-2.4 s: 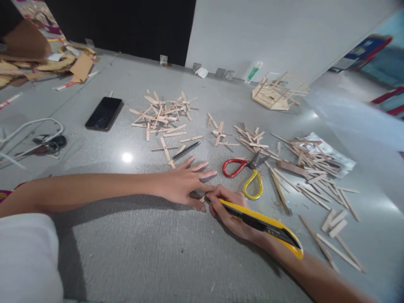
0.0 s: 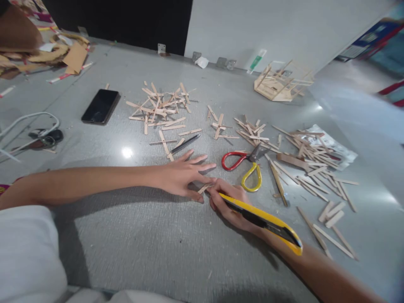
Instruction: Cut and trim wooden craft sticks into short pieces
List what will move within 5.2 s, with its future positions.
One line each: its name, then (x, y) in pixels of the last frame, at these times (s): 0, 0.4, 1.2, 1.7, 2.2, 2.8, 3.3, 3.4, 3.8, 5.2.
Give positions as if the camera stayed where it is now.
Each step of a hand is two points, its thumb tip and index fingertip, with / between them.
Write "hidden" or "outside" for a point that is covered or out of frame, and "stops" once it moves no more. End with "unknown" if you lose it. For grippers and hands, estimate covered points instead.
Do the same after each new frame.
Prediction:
yellow utility knife: (258, 218) (252, 214) (245, 224) (219, 186) stops
scissors with red and yellow handles: (250, 161) (250, 161) (250, 161) (253, 157) (261, 176) (274, 199) (250, 242) (248, 240) (245, 237) (239, 237)
notched wooden craft stick: (205, 189) (202, 190) (205, 181) (226, 145) (243, 162) (256, 156) (258, 177) (256, 191) (242, 201) (240, 202)
left hand: (202, 204)/(213, 187) (203, 203)/(209, 191) (195, 193)/(198, 179) (210, 153)/(205, 157) (222, 166)/(220, 170) (229, 165)/(220, 185) (232, 182)/(218, 206) (234, 192)/(219, 216) (229, 204)/(215, 226) (233, 206)/(221, 229)
right hand: (208, 190)/(214, 202) (206, 188)/(210, 199) (213, 188)/(208, 181) (234, 161)/(241, 159) (261, 183)/(262, 174) (264, 198)/(256, 195) (235, 263)/(211, 218) (235, 267)/(212, 217) (247, 280)/(205, 207) (224, 248)/(210, 220)

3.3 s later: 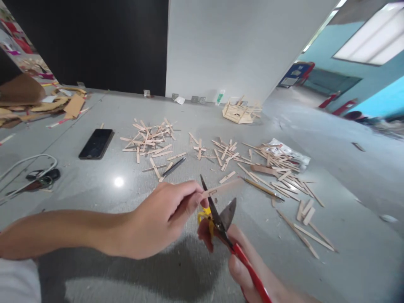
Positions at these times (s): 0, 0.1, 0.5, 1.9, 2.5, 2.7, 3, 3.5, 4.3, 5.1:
notched wooden craft stick: (223, 188) (224, 198) (219, 209) stops
left hand: (206, 194)/(202, 215) (209, 201)/(204, 224) (210, 213)/(203, 234) (213, 213)/(209, 236) (211, 215)/(208, 238) (211, 215)/(208, 238) (210, 216)/(207, 241) (212, 212)/(208, 236) (215, 213)/(205, 238) (211, 215)/(209, 240)
right hand: (223, 265)/(202, 231) (224, 269)/(202, 229) (232, 275)/(195, 221) (216, 258)/(203, 235) (224, 257)/(210, 249) (224, 256)/(212, 252) (222, 252)/(216, 258) unknown

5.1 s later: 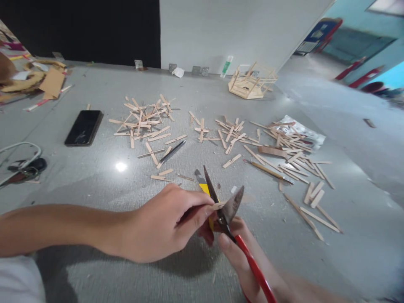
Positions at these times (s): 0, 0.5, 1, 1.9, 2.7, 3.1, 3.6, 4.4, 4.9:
scissors with red and yellow handles: (231, 235) (231, 235) (230, 235) (250, 193) (238, 186) (234, 177) (234, 177) (234, 177) (232, 174)
notched wooden craft stick: (227, 203) (227, 204) (228, 203) (212, 155) (217, 189) (202, 189) (201, 191) (201, 192) (200, 174)
left hand: (215, 208)/(212, 236) (214, 209)/(211, 236) (212, 210)/(208, 235) (202, 165)/(205, 176) (215, 190)/(208, 204) (206, 187)/(196, 199) (207, 191)/(197, 199) (207, 194)/(196, 200) (200, 183)/(193, 191)
right hand: (217, 236)/(206, 235) (216, 234)/(210, 244) (215, 233)/(216, 245) (232, 194)/(234, 206) (233, 186)/(218, 178) (209, 190)/(200, 192) (206, 192)/(199, 196) (207, 195)/(197, 198) (233, 172)/(225, 169)

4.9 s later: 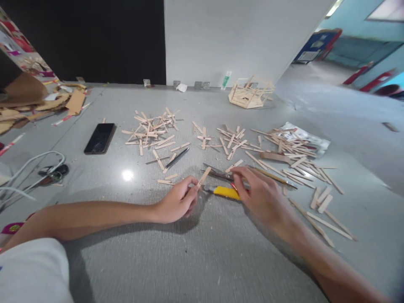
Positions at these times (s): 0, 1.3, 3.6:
yellow utility knife: (229, 194) (242, 217) (244, 200)
scissors with red and yellow handles: (234, 178) (241, 171) (241, 171)
notched wooden craft stick: (203, 178) (195, 197) (208, 195)
left hand: (203, 185)/(197, 194) (190, 198)/(195, 203) (202, 217)/(215, 199)
right hand: (234, 176)/(228, 174) (243, 205)/(228, 210) (209, 184)/(220, 199)

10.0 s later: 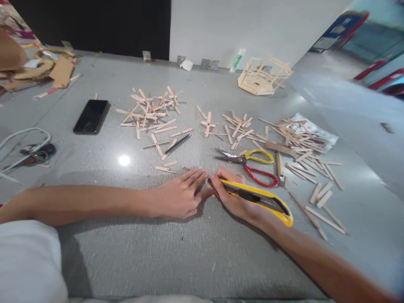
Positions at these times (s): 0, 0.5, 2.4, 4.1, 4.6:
left hand: (199, 206)/(208, 185) (197, 204)/(207, 184) (197, 203)/(211, 185) (198, 200)/(211, 184) (197, 197)/(208, 185)
right hand: (209, 174)/(220, 190) (207, 176)/(219, 191) (207, 177)/(208, 179) (207, 174)/(218, 188) (209, 176)/(219, 190)

